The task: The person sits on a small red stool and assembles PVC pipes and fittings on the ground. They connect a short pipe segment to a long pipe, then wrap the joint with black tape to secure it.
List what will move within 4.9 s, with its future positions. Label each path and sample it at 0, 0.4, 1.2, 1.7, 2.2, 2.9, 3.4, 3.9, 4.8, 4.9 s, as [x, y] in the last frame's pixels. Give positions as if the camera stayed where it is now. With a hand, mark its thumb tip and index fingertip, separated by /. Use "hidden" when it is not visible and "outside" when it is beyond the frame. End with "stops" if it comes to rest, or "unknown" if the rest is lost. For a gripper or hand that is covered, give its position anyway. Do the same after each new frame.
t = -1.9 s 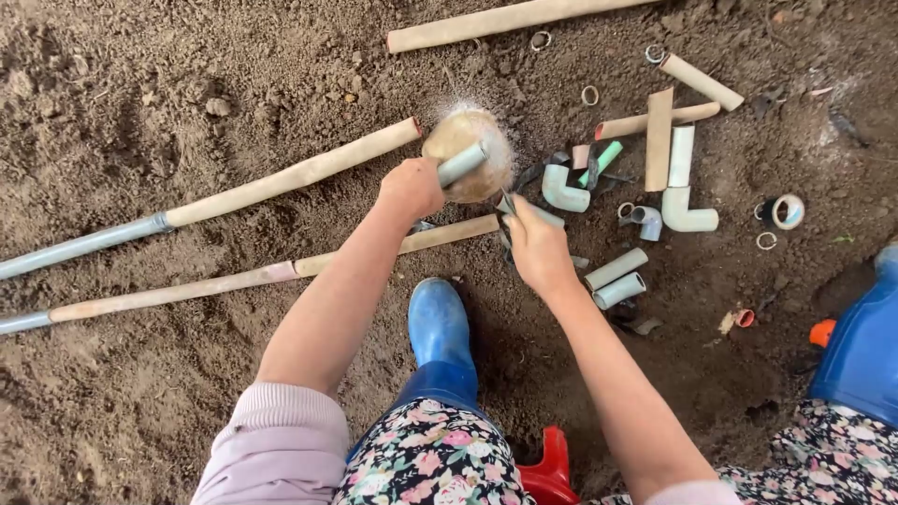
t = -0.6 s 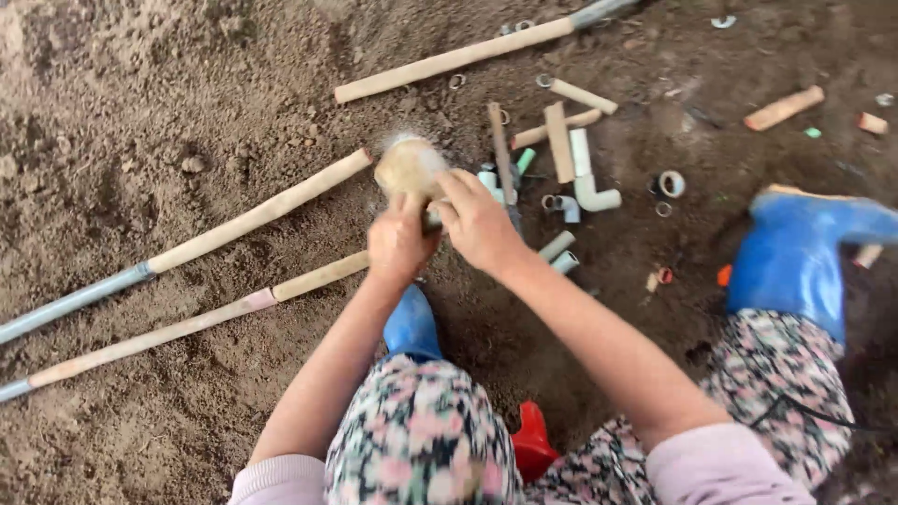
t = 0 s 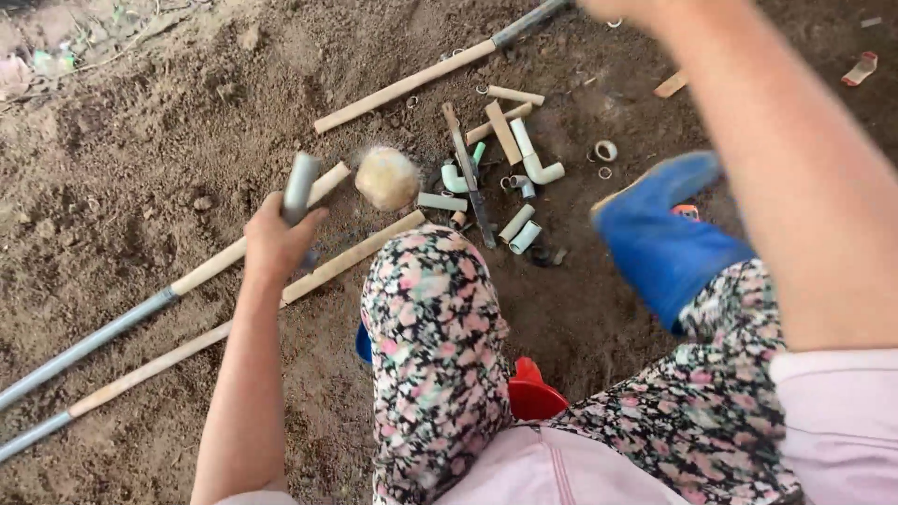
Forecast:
grey PVC pipe with elbow fitting: [297, 203] [265, 255] [313, 222] [319, 185] [369, 157] [390, 164] [392, 176] [372, 198] [343, 221] [343, 224]
short tan pipe segment: [515, 95] [515, 95] [492, 93] [484, 83] [425, 46] [415, 83] [406, 108] [507, 76] hidden hidden
left hand: [325, 216]/[304, 212] [287, 245]/[279, 250] [333, 216]/[325, 225] [338, 180]/[319, 175] [377, 151]/[368, 137] [401, 164]/[392, 152] [408, 169]/[399, 161] [385, 185]/[376, 180] [357, 209]/[349, 211] [357, 212]/[349, 213]
right hand: [514, 22]/[542, 55] outside [500, 88]/[498, 90] [476, 85]/[483, 74] [423, 32]/[426, 41] [405, 88]/[410, 88] [393, 113]/[400, 117] [502, 75]/[505, 78] [442, 83]/[432, 65] [450, 83]/[430, 64]

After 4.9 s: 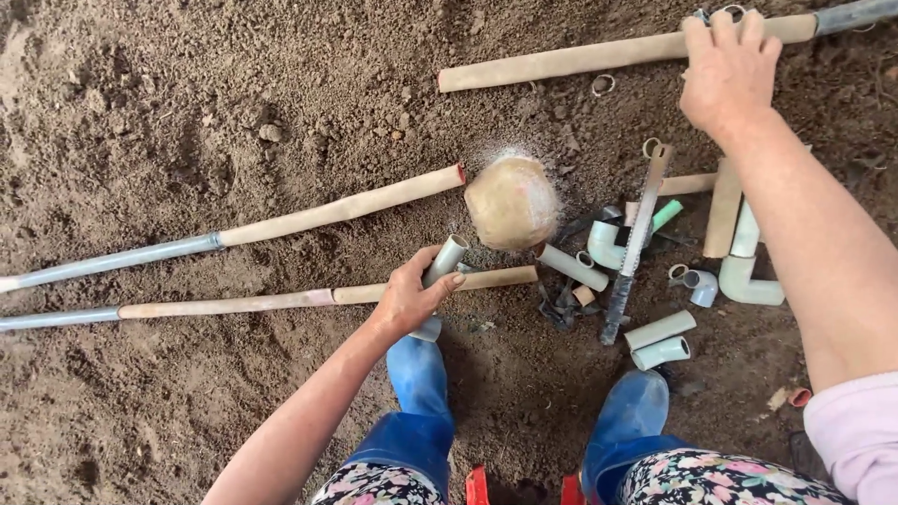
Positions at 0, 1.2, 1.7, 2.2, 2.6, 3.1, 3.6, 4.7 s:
grey PVC pipe with elbow fitting: [436, 278] [457, 271] [474, 247] [474, 250] [456, 260] [435, 294] [445, 305] [466, 315]
hacksaw blade with taped handle: [637, 241] [637, 241] [637, 241] [637, 241] [637, 241] [637, 241] [567, 276] [764, 264]
long tan hose with red lining and grey pipe section: [638, 52] [680, 146] [652, 148] [695, 142] [708, 149] [701, 164] stops
left hand: [461, 276]/[451, 253] [490, 240]/[479, 207] [506, 216]/[496, 203] [511, 229]/[496, 210] [499, 246]/[481, 235] [473, 286]/[455, 271] [482, 306]/[460, 283] [501, 321]/[477, 297]
right hand: [700, 80]/[686, 28] [854, 146]/[815, 120] [820, 149]/[791, 127] [562, 212]/[564, 172] [561, 201]/[565, 181] [577, 250]/[591, 235] [596, 318]/[604, 300] [761, 313]/[760, 292]

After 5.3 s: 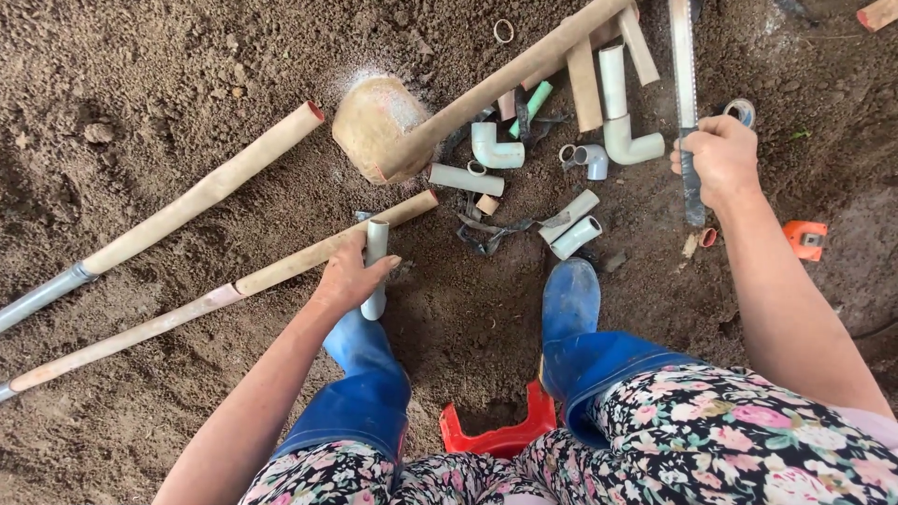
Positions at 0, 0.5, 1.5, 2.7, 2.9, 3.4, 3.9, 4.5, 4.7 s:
grey PVC pipe with elbow fitting: [375, 269] [450, 269] stops
long tan hose with red lining and grey pipe section: [557, 46] [557, 46] [550, 50] outside outside outside outside outside outside
short grey PVC pipe segment: [568, 216] [559, 228] [330, 233] [487, 419] [662, 272] hidden hidden hidden hidden
short pale blue PVC fitting: [575, 237] [568, 246] [562, 266] hidden hidden hidden hidden hidden hidden
left hand: [397, 258]/[380, 236] [401, 256]/[382, 232] [338, 218]/[332, 209] outside/[394, 53] outside outside outside unknown
right hand: [681, 142]/[691, 133] [576, 220]/[561, 214] [431, 129]/[447, 148] outside outside outside outside outside outside

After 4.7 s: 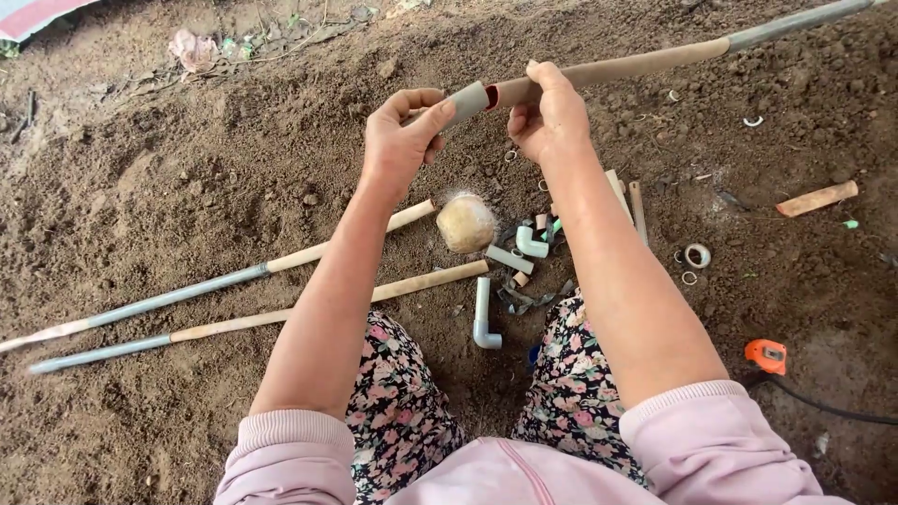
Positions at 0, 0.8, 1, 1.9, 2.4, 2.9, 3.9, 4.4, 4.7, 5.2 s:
long tan hose with red lining and grey pipe section: [624, 67] [628, 68] [625, 67] [625, 68] [624, 62] [621, 50] [622, 40] [595, 88] [559, 98] [505, 114]
short grey PVC pipe segment: [453, 108] [454, 110] [452, 110] [459, 110] [460, 104] [471, 103] [484, 94] [452, 124] [437, 181] [422, 241]
left hand: [453, 111]/[446, 104] [455, 103]/[446, 100] [453, 99]/[444, 99] [457, 94]/[446, 103] [455, 89]/[441, 102] [471, 90]/[458, 99] [490, 93]/[472, 95] [466, 131]/[454, 114] unknown
right hand: [527, 70]/[531, 79] [515, 66]/[517, 78] [513, 66]/[516, 79] [513, 63]/[515, 78] [502, 63]/[499, 83] [506, 64]/[500, 82] [514, 54]/[507, 72] [472, 107]/[471, 121] [472, 113]/[471, 121] [476, 116]/[468, 115]

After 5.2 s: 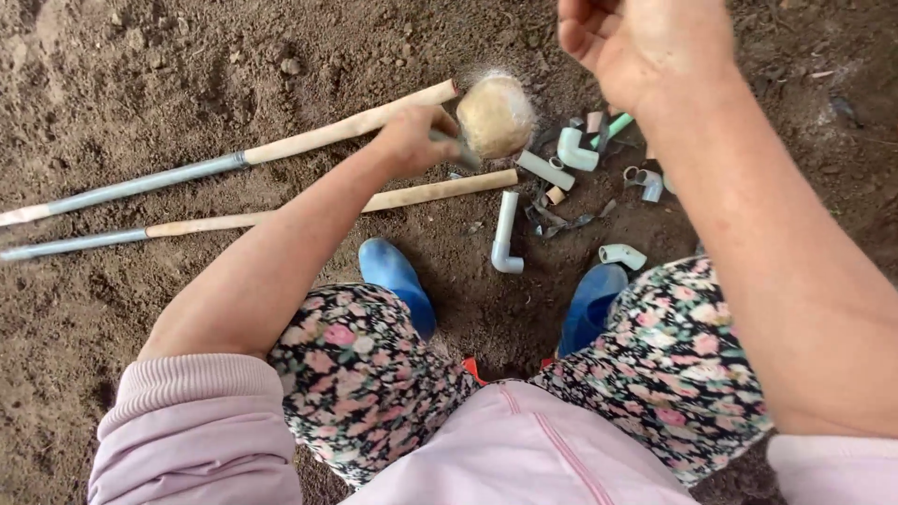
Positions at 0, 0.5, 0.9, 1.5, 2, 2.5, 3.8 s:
short grey PVC pipe segment: [455, 149] [403, 244] stops
long thick tan hose with blue-grey pipe section: [341, 129] [341, 129] [341, 129] [328, 135] [331, 128] [329, 129] [349, 162]
long thin tan hose with pink band and blue end: [267, 219] [267, 219] [318, 196] [319, 205] stops
left hand: [479, 169]/[457, 139] [414, 178]/[409, 164] [413, 208]/[405, 193] [383, 142]/[369, 111] [392, 167]/[380, 136] [386, 121]/[384, 104] [404, 147]/[398, 102]
right hand: outside outside outside outside/[580, 2] outside/[581, 10] outside outside

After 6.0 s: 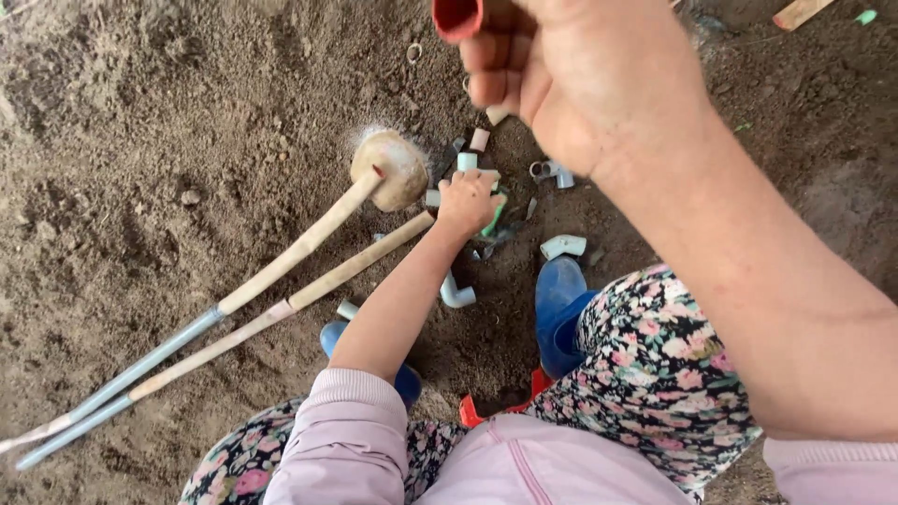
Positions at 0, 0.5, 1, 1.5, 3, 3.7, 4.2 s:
short tan pipe segment: hidden hidden [561, 16] [318, 154] [374, 111] [364, 120] [367, 108]
long tan hose with red lining and grey pipe section: [463, 14] outside outside outside outside outside outside
small bright green pipe piece: [494, 215] [503, 223] [511, 231] stops
left hand: [502, 194]/[495, 176] [564, 54]/[563, 45] [496, 64]/[488, 60] [295, 209]/[300, 192] [371, 132]/[356, 134] [362, 207]/[343, 165] [367, 210]/[354, 209]
right hand: outside/[464, 8] [471, 43]/[475, 67] [451, 32]/[458, 40] outside/[416, 11] [387, 41]/[393, 52] [370, 78]/[369, 85] [368, 60]/[372, 72]

